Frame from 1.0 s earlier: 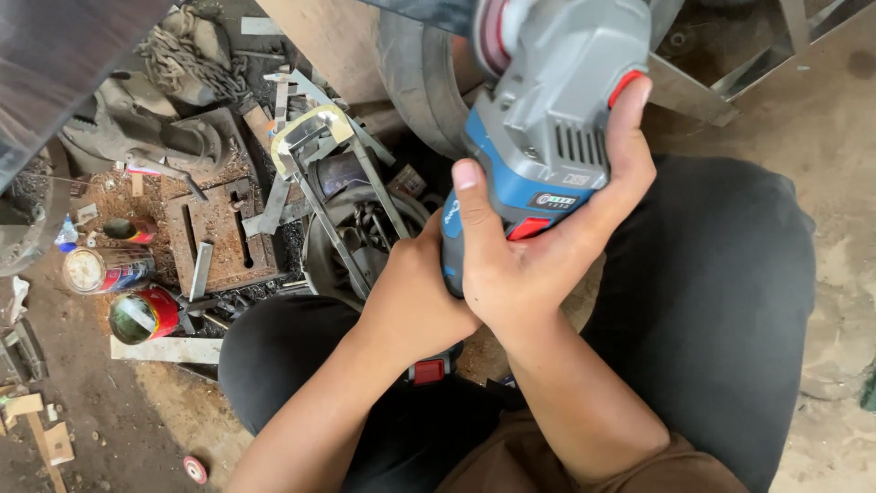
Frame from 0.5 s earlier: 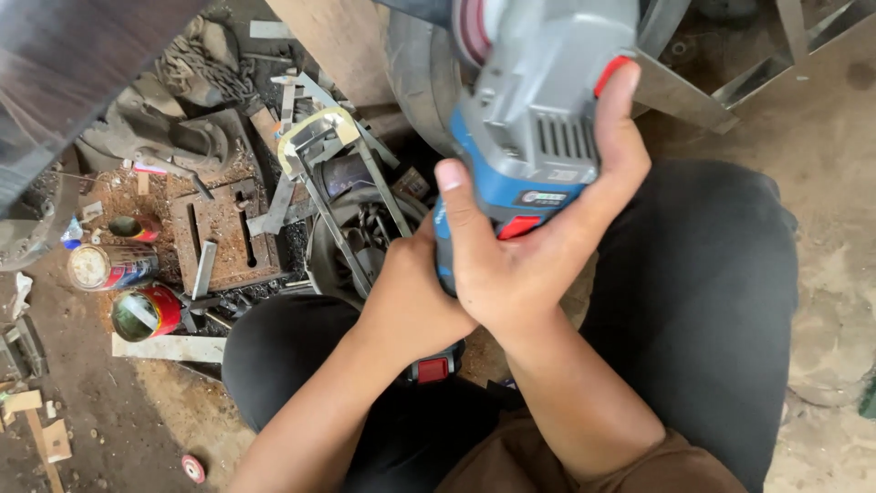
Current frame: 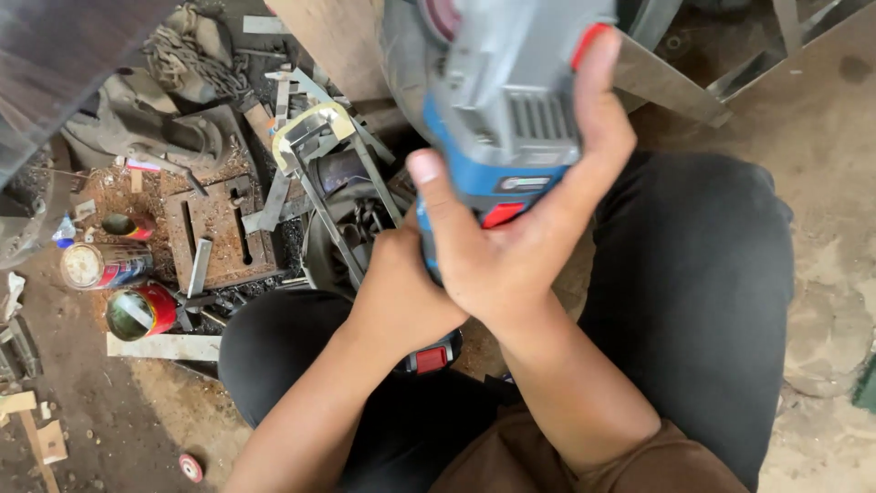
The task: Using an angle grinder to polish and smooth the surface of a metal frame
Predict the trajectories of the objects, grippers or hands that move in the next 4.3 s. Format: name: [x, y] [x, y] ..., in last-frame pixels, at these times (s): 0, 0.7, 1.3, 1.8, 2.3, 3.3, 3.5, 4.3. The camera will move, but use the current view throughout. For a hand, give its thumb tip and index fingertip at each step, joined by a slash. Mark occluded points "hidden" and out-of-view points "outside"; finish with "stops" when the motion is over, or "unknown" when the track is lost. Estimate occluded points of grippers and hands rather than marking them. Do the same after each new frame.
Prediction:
left hand: [478, 278]/[458, 226] [495, 287]/[481, 219] [484, 291]/[472, 222] [477, 291]/[461, 224] [491, 287]/[478, 218] [460, 291]/[444, 222] [469, 292]/[459, 215] [471, 288]/[466, 220]
right hand: [428, 161]/[602, 69] [499, 155]/[645, 105] [465, 158]/[619, 93] [448, 159]/[604, 86] [480, 153]/[626, 90] [421, 168]/[582, 95] [468, 165]/[619, 117] [468, 159]/[609, 114]

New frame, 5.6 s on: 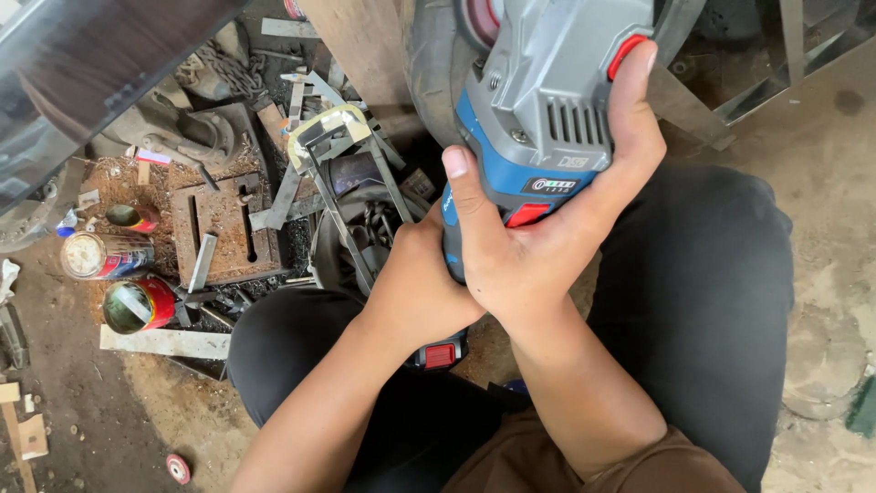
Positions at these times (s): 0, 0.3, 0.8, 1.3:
left hand: [492, 281]/[477, 221] [494, 282]/[484, 216] [497, 286]/[496, 218] [502, 289]/[497, 214]
right hand: [456, 153]/[640, 72] [484, 156]/[661, 91] [524, 159]/[676, 126] [518, 158]/[676, 122]

